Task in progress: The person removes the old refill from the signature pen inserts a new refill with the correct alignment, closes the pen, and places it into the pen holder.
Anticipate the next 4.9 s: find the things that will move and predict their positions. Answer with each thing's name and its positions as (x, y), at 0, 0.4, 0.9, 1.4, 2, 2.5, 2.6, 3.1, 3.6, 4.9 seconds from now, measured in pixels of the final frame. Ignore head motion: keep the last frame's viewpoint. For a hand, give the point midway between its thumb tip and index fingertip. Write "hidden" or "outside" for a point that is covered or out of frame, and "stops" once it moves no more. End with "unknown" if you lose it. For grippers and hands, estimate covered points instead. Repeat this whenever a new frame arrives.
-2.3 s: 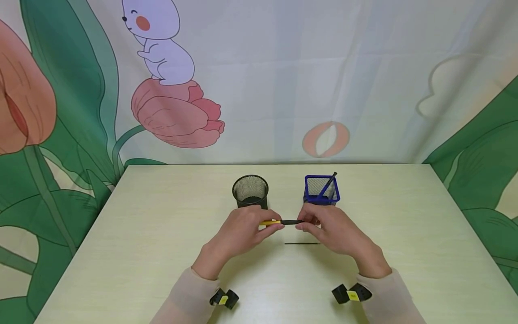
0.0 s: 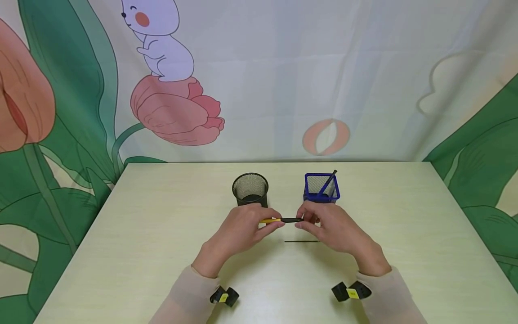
yellow and black pen: (270, 221) (269, 222) (269, 220) (270, 219) (270, 220) (271, 218) (272, 218) (274, 216) (277, 216) (289, 210)
left hand: (273, 217) (273, 218) (273, 217) (274, 216) (273, 218) (274, 215) (274, 215) (273, 214) (270, 213) (267, 208)
right hand: (288, 217) (286, 219) (288, 218) (289, 217) (291, 219) (291, 217) (292, 217) (294, 215) (296, 214) (307, 208)

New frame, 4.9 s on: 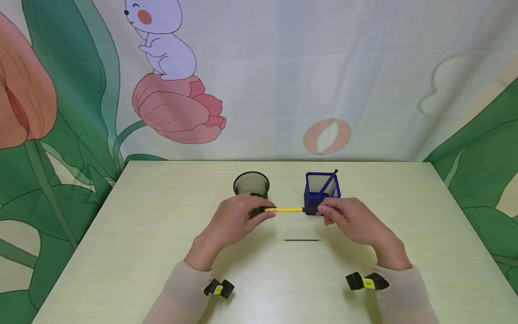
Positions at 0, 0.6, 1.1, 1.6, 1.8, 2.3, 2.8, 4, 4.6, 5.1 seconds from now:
yellow and black pen: (289, 210) (288, 209) (293, 207) (299, 196) (302, 191) (308, 184) (315, 173) (318, 179) (319, 186) (315, 194)
left hand: (267, 207) (267, 206) (271, 205) (276, 193) (280, 188) (289, 179) (299, 167) (306, 170) (305, 174) (306, 176)
right hand: (307, 208) (301, 206) (294, 204) (295, 196) (295, 193) (300, 185) (304, 176) (307, 178) stops

